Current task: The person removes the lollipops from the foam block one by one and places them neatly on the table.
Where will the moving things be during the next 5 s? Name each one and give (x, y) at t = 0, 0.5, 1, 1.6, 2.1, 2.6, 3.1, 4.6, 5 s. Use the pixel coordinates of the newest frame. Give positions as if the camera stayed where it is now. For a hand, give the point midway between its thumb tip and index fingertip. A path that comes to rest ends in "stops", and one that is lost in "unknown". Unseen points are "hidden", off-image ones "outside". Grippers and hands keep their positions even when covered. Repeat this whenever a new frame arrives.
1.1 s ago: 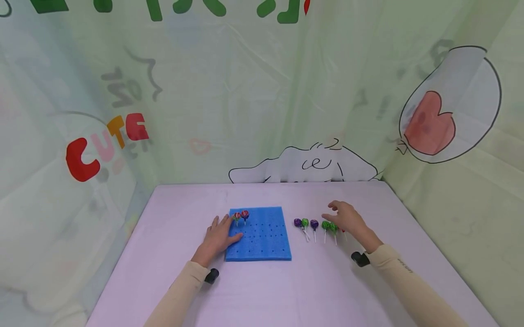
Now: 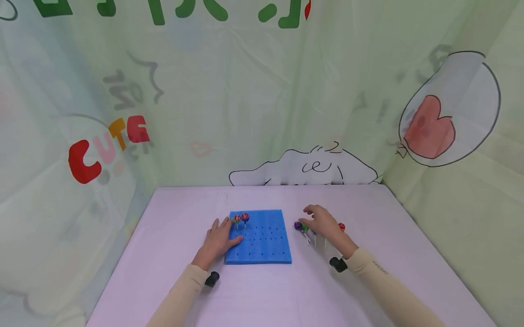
purple lollipop: (245, 218) (245, 218) (245, 218) (245, 218) (245, 218) (245, 217) (246, 218) (257, 219) (264, 220)
right hand: (313, 216) (299, 218) (287, 219) (271, 219) (259, 217) (256, 217) (257, 216) (268, 220) (276, 221)

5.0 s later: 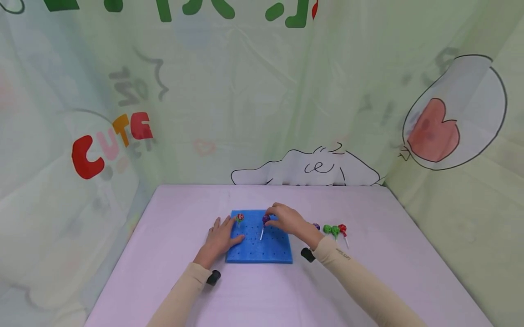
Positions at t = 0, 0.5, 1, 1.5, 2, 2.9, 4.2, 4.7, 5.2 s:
purple lollipop: (266, 220) (272, 223) (278, 223) (283, 224) (290, 225) (301, 226) (327, 226) (341, 227) (349, 228)
right hand: (277, 221) (284, 223) (288, 225) (295, 225) (301, 225) (313, 225) (338, 226) (351, 229) (360, 230)

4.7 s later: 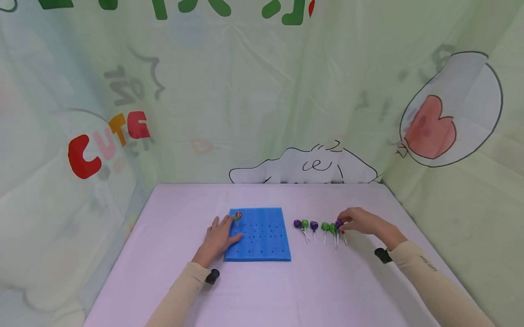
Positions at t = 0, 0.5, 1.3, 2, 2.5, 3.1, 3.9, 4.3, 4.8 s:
purple lollipop: (339, 224) (347, 225) (348, 227) (355, 228) stops
right hand: (349, 226) (357, 228) (360, 228) (358, 225) (351, 222) (327, 220) (303, 223) (293, 225) (279, 222)

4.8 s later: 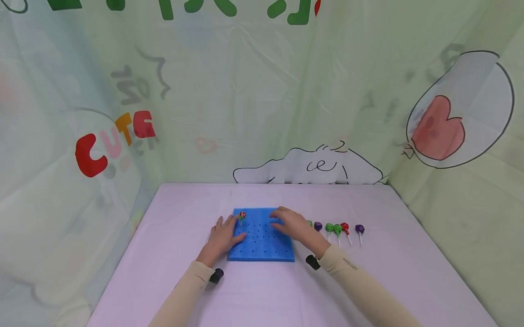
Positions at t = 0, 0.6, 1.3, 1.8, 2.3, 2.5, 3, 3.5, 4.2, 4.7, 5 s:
green lollipop: (242, 216) (242, 216) (242, 216) (242, 216) (242, 215) (242, 214) (247, 211) (250, 219) (259, 222) (268, 222) (274, 223)
right hand: (283, 222) (266, 220) (254, 215) (254, 216) (254, 215) (254, 214) (258, 212) (261, 218) (270, 222) (278, 222) (285, 223)

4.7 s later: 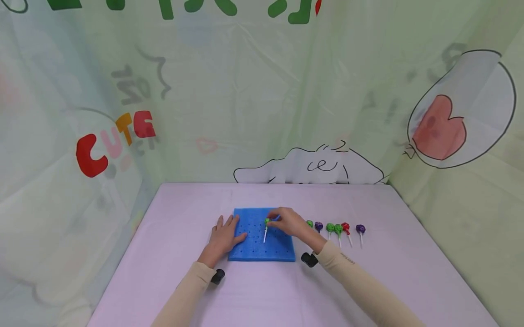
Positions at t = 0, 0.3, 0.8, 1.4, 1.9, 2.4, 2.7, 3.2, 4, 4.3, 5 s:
green lollipop: (268, 223) (275, 224) (282, 224) (292, 225) (302, 226) (311, 226) (313, 250) (313, 250) (311, 260) (312, 261) (309, 243)
right hand: (279, 222) (285, 223) (294, 224) (304, 224) (313, 226) (320, 225) (327, 225) (328, 232) (316, 257) (316, 257) (314, 239)

